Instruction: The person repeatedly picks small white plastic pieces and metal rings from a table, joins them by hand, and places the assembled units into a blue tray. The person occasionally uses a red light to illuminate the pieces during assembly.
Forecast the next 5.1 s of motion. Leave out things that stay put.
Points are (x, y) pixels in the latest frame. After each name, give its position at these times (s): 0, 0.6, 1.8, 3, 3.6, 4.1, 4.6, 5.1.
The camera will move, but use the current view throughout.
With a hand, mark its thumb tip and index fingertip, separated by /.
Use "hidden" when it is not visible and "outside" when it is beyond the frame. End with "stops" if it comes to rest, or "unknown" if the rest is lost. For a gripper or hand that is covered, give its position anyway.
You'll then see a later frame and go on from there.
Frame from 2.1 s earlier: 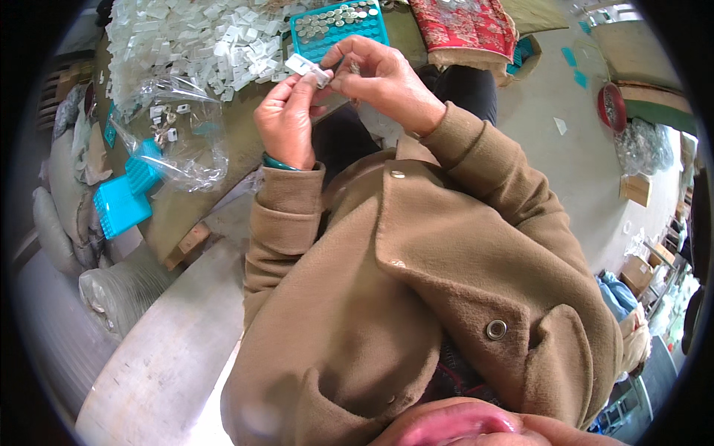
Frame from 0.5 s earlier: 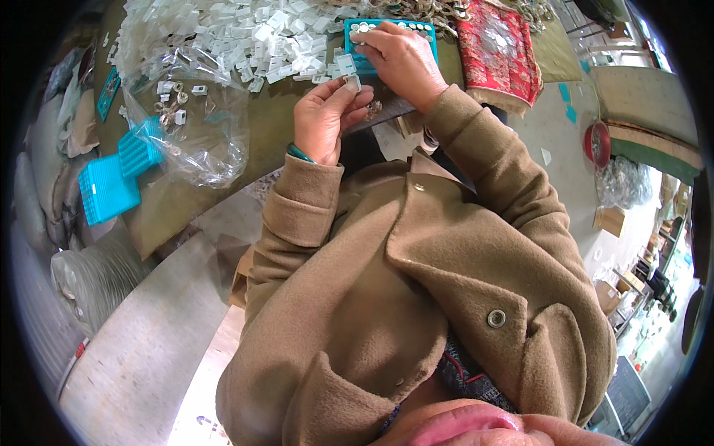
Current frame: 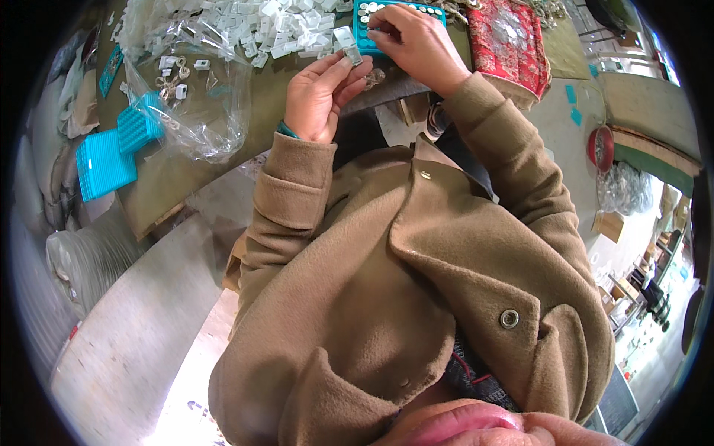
white plastic battery case: (349, 46) (367, 51) (387, 50) (404, 65) (411, 69) (452, 61) (443, 77) (443, 77)
coiled LED wire string: (375, 78) (386, 89) (399, 89) (413, 105) (428, 94) (457, 100) (457, 99) (443, 107)
left hand: (343, 60)/(351, 51) (363, 65)/(368, 57) (382, 67)/(385, 58) (382, 69)/(393, 64) (392, 63)/(408, 71) (405, 57)/(437, 60) (438, 75)/(445, 78) (446, 76)/(452, 86)
right hand: (380, 30)/(381, 21) (384, 66)/(378, 61) (397, 64)/(396, 56) (407, 54)/(386, 55) (413, 82)/(401, 51) (463, 65)/(433, 53) (473, 77)/(471, 53) (480, 42)/(480, 37)

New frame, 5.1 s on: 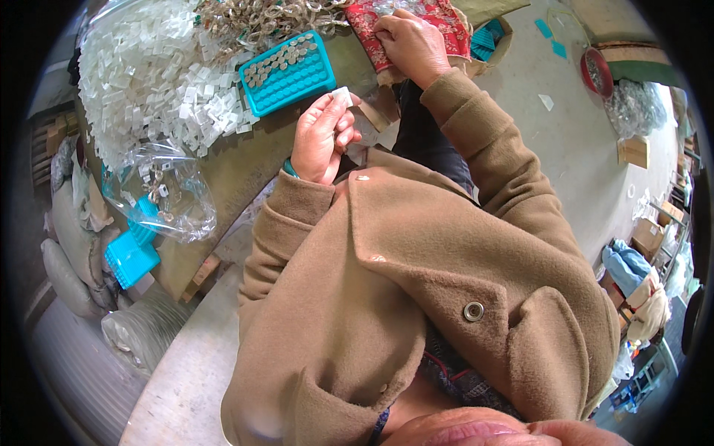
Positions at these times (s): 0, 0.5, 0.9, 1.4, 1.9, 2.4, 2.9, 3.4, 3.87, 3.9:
white plastic battery case: (341, 97) (352, 99) (340, 68) (341, 80) (322, 94) (283, 85) hidden hidden hidden hidden
coiled LED wire string: (354, 126) (344, 140) (338, 118) (340, 130) (325, 142) (287, 114) (288, 134) (285, 146) stops
left hand: (342, 96)/(356, 100) (334, 95)/(361, 94) (320, 70)/(340, 67) (326, 78)/(345, 80) (305, 90)/(320, 93) (275, 81)/(293, 81) (268, 83)/(275, 82) (263, 91)/(273, 91) (263, 98)/(274, 98) (265, 98)/(275, 99)
right hand: (378, 33)/(378, 26) (398, 23)/(394, 23) (379, 43)/(368, 42) (362, 76)/(357, 68) (335, 88)/(336, 83) (304, 29)/(301, 23) outside outside (307, 3)/outside (308, 2)/outside

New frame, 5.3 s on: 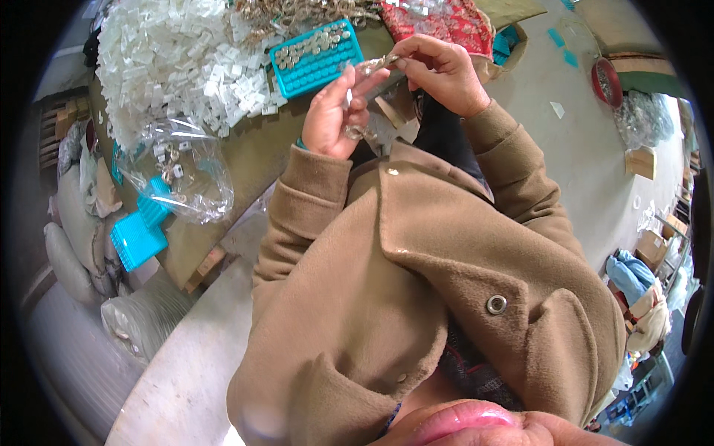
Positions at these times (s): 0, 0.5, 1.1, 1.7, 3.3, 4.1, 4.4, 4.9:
white plastic battery case: (348, 98) hidden hidden (305, 125) (295, 142) hidden hidden (287, 143)
coiled LED wire string: (358, 133) (354, 138) (341, 153) hidden (314, 161) (313, 161) (310, 162) (320, 154)
coiled LED wire string: (375, 65) (357, 113) (341, 126) (333, 124) (329, 141) (341, 135) (334, 144) (321, 160)
left hand: (347, 69)/(368, 65) (346, 75)/(363, 79) (334, 93)/(339, 93) (327, 109)/(325, 104) (288, 120)/(288, 103) (298, 110)/(299, 99) (286, 111)/(293, 106) (276, 112)/(289, 102)
right hand: (403, 66)/(393, 56) (382, 59)/(360, 52) (359, 85)/(348, 72) (334, 90)/(330, 90) (304, 106)/(301, 110) (311, 113)/(308, 108) (313, 109)/(304, 97) (318, 109)/(316, 102)

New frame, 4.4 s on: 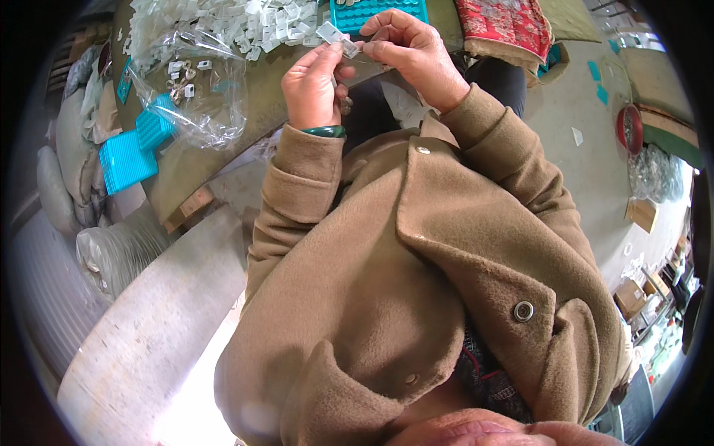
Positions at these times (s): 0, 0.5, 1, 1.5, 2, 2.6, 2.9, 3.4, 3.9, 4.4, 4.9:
white plastic battery case: hidden (323, 78) (364, 68) (364, 57) (365, 56) (365, 61) (363, 68) (362, 65) (364, 66) (364, 73) (365, 80)
coiled LED wire string: (344, 104) (356, 98) (367, 92) (372, 84) (376, 83) (371, 85) (370, 92) (372, 92) (373, 89) (372, 93) (377, 106)
coiled LED wire string: (375, 90) (354, 105) (414, 48) (414, 45) (411, 44) (410, 48) (410, 51) (409, 54) (397, 55) hidden hidden
white plastic battery case: (338, 40) (336, 36) (370, 32) (379, 17) (380, 15) (381, 12) (383, 21) (371, 24) (370, 17) (382, 25) (378, 26)
left hand: (334, 44)/(341, 42) (321, 43)/(337, 38) (373, 43)/(379, 38) (374, 27)/(382, 26) (373, 26)/(380, 22) (376, 31)/(382, 23) (379, 38)/(381, 32) (368, 30)/(375, 33) (376, 33)/(380, 26) (381, 41)/(379, 29) (372, 45)/(380, 41)
right hand: (366, 47)/(360, 34) (369, 50)/(371, 42) outside outside (411, 0)/outside (390, 26)/(393, 13) (394, 35)/(393, 29) outside (386, 25)/(382, 12) (388, 39)/(386, 28) (376, 30)/(378, 44)

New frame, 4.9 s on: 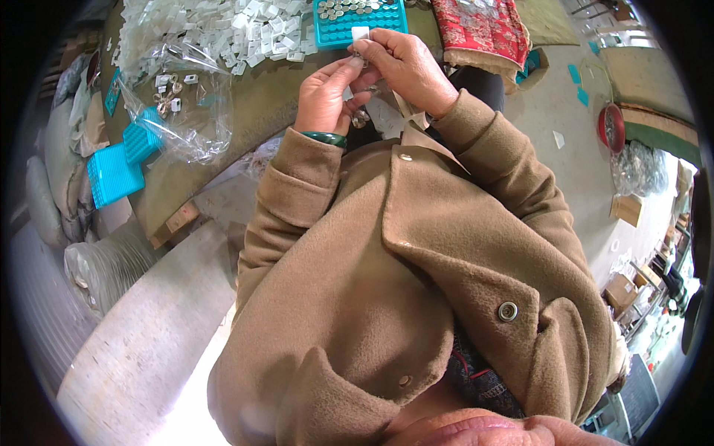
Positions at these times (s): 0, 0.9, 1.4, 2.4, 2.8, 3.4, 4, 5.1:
white plastic battery case: (347, 94) (359, 99) (385, 93) (392, 86) (387, 85) (390, 87) hidden hidden
coiled LED wire string: (359, 118) (379, 131) (415, 102) (416, 106) (411, 106) (412, 108) (413, 98) (374, 114)
coiled LED wire string: hidden (388, 82) (429, 90) (397, 98) (391, 99) (393, 101) (393, 98) (359, 99)
white plastic battery case: (359, 40) (371, 58) (403, 65) (414, 56) (412, 52) (415, 55) (410, 46) (372, 56)
left hand: (354, 59)/(362, 55) (354, 50)/(370, 62) (396, 61)/(408, 62) (400, 50)/(422, 58) (395, 49)/(416, 53) (401, 52)/(422, 58) (390, 42)/(411, 47) (358, 50)/(370, 57)
right hand: (358, 44)/(360, 58) (379, 66)/(365, 47) (464, 38)/(463, 31) (470, 17)/(461, 12) (472, 22)/(463, 18) (473, 33)/(479, 34) (424, 45)/(418, 37) (378, 49)/(376, 51)

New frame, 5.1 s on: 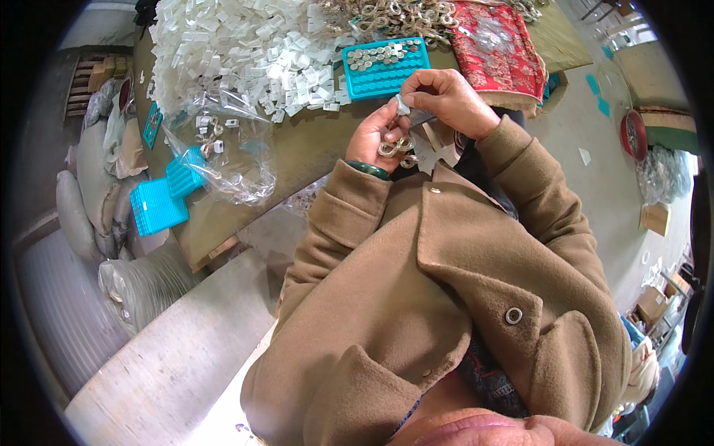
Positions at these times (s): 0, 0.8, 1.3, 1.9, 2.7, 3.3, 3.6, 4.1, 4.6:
white plastic battery case: (402, 105) (213, 128) hidden hidden hidden hidden hidden hidden hidden
coiled LED wire string: hidden hidden hidden (360, 92) (393, 110) (391, 139) (388, 128) (397, 133) (396, 139)
white plastic battery case: hidden hidden hidden hidden hidden (296, 98) (342, 109) (361, 103) (366, 93)
left hand: (389, 99)/(400, 105) (220, 125)/(211, 116) (289, 83)/(296, 69) (349, 97)/(351, 99) (386, 117)/(385, 113) (302, 105)/(296, 108) (326, 113)/(329, 115) (371, 110)/(370, 101) (365, 112)/(359, 92)
right hand: (406, 99)/(405, 101) (365, 20)/(363, 20) (355, 24)/(346, 17) (370, 89)/(356, 84) (398, 100)/(398, 95) (379, 116)/(383, 116) (371, 111)/(374, 107) (384, 106)/(383, 108) (380, 112)/(376, 111)

